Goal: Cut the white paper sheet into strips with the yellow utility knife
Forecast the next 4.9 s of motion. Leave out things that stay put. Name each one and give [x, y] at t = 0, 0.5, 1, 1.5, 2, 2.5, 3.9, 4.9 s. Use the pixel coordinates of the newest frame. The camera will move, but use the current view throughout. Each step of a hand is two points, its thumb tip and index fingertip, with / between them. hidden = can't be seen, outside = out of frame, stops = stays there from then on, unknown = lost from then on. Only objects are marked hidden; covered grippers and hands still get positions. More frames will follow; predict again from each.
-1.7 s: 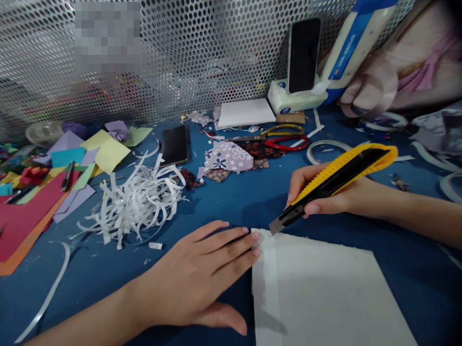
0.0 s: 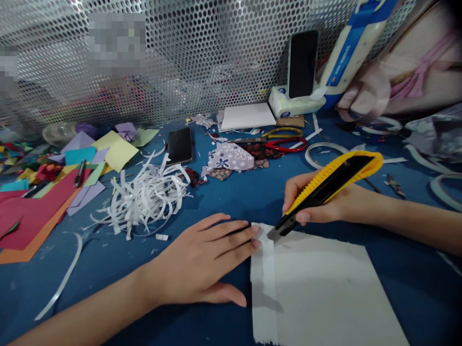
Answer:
yellow utility knife: [328, 185] [332, 207] [336, 185] [335, 193] [333, 204] [334, 215] [349, 267] [332, 178]
narrow white paper strip: [269, 269] [269, 269] [268, 267] [269, 260] [272, 265] [261, 289] outside hidden
left hand: [254, 304]/[260, 247] [254, 300]/[258, 248] [255, 301]/[260, 248] [255, 301]/[260, 247] [257, 307]/[260, 247] [255, 301]/[259, 250] [252, 298]/[259, 248] outside
right hand: [294, 225]/[287, 213] [294, 253]/[288, 236] [290, 220]/[286, 208] [289, 233]/[288, 219] [286, 247]/[289, 233] [290, 263]/[291, 247] outside/[290, 317] [285, 195]/[289, 194]

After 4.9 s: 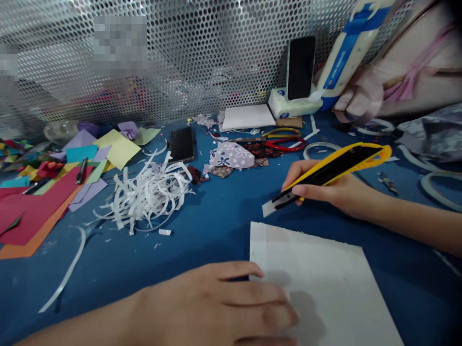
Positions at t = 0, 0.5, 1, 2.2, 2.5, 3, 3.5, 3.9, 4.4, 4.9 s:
yellow utility knife: [328, 172] [331, 180] [332, 189] [335, 175] [335, 166] [405, 144] [406, 115] [275, 143] [251, 149] [255, 152]
white paper sheet: [316, 286] [314, 288] [312, 290] [312, 290] [324, 304] [291, 231] [286, 239] [278, 238] stops
right hand: [285, 189]/[288, 189] [286, 206]/[287, 198] [287, 215]/[285, 203] [288, 190]/[286, 187] [294, 175]/[294, 175] [327, 162]/[329, 146] [318, 170]/[315, 149] [256, 190]/[259, 176] [245, 189]/[254, 179] [248, 193]/[256, 185]

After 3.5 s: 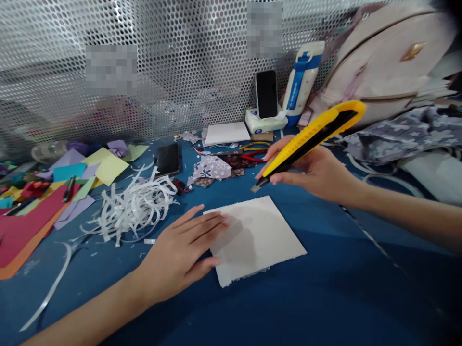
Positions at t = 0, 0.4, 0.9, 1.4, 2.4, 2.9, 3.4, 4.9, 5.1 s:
yellow utility knife: [310, 140] [238, 159] [221, 165] [224, 167] [259, 244] [290, 312] hidden [319, 212] [319, 204]
left hand: [222, 265]/[233, 225] [216, 276]/[223, 238] [217, 277]/[224, 237] [217, 273]/[224, 238] [215, 268]/[224, 236] stops
right hand: [266, 179]/[265, 164] [226, 198]/[230, 186] [218, 198]/[226, 189] [219, 200]/[227, 193] unknown

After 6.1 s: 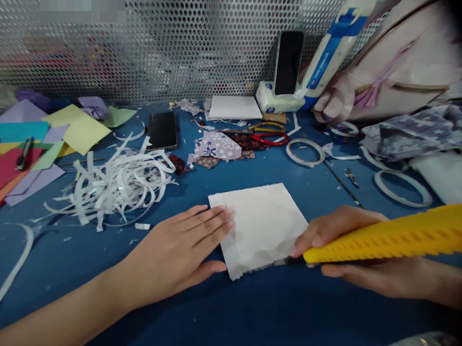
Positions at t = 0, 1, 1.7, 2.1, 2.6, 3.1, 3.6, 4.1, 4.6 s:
yellow utility knife: [383, 240] [380, 261] [384, 251] [384, 269] [378, 235] [378, 229] [374, 238] [351, 205] [371, 241]
right hand: [313, 274]/[312, 246] [315, 286]/[316, 263] [322, 287]/[320, 267] [321, 292]/[322, 277] [310, 266]/[310, 247] [321, 269]/[318, 249] [315, 278]/[310, 259] [303, 248]/[301, 230] [318, 282]/[309, 259]

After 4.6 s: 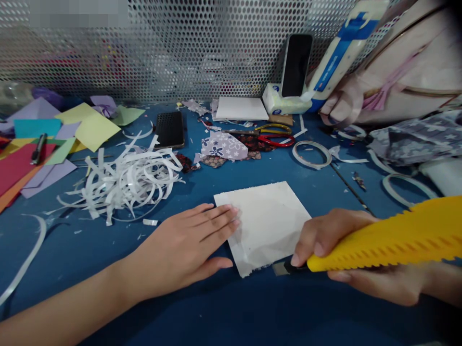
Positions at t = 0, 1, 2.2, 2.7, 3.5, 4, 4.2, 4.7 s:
yellow utility knife: [383, 242] [367, 210] [356, 259] [339, 227] [322, 194] [323, 212] [324, 222] [326, 245]
right hand: [326, 282]/[318, 257] [311, 252]/[309, 233] [319, 280]/[316, 253] unknown

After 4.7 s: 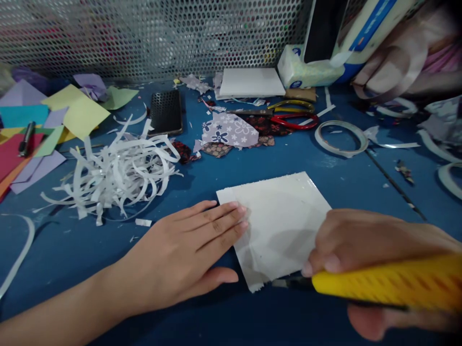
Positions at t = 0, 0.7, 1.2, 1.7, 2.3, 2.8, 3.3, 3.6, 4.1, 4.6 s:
yellow utility knife: [386, 284] [394, 324] [357, 320] [363, 319] [372, 318] [379, 311] [380, 300] [382, 267] [394, 270] [377, 317]
right hand: [344, 342]/[325, 277] [353, 334]/[354, 305] outside/[344, 320] unknown

